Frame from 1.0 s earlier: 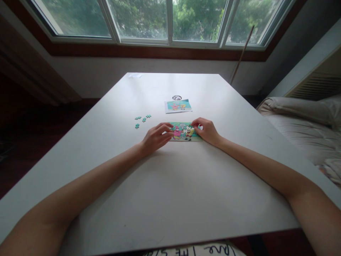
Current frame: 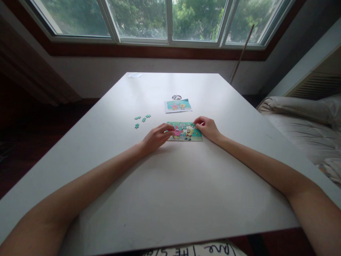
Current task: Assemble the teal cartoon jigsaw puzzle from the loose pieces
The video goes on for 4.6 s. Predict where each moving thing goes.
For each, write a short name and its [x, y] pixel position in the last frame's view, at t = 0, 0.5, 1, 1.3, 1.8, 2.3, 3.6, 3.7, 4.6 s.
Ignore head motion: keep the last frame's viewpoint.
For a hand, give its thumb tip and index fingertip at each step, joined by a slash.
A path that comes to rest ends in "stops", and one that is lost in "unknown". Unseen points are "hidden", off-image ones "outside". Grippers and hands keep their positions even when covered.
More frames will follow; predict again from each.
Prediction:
right hand: [197, 125]/[194, 125] [197, 125]/[194, 125] [194, 127]/[191, 127] [188, 134]/[185, 132] [190, 138]/[179, 133] [191, 139]/[178, 133] [191, 138]/[179, 134] [191, 138]/[179, 134] [189, 136]/[181, 133]

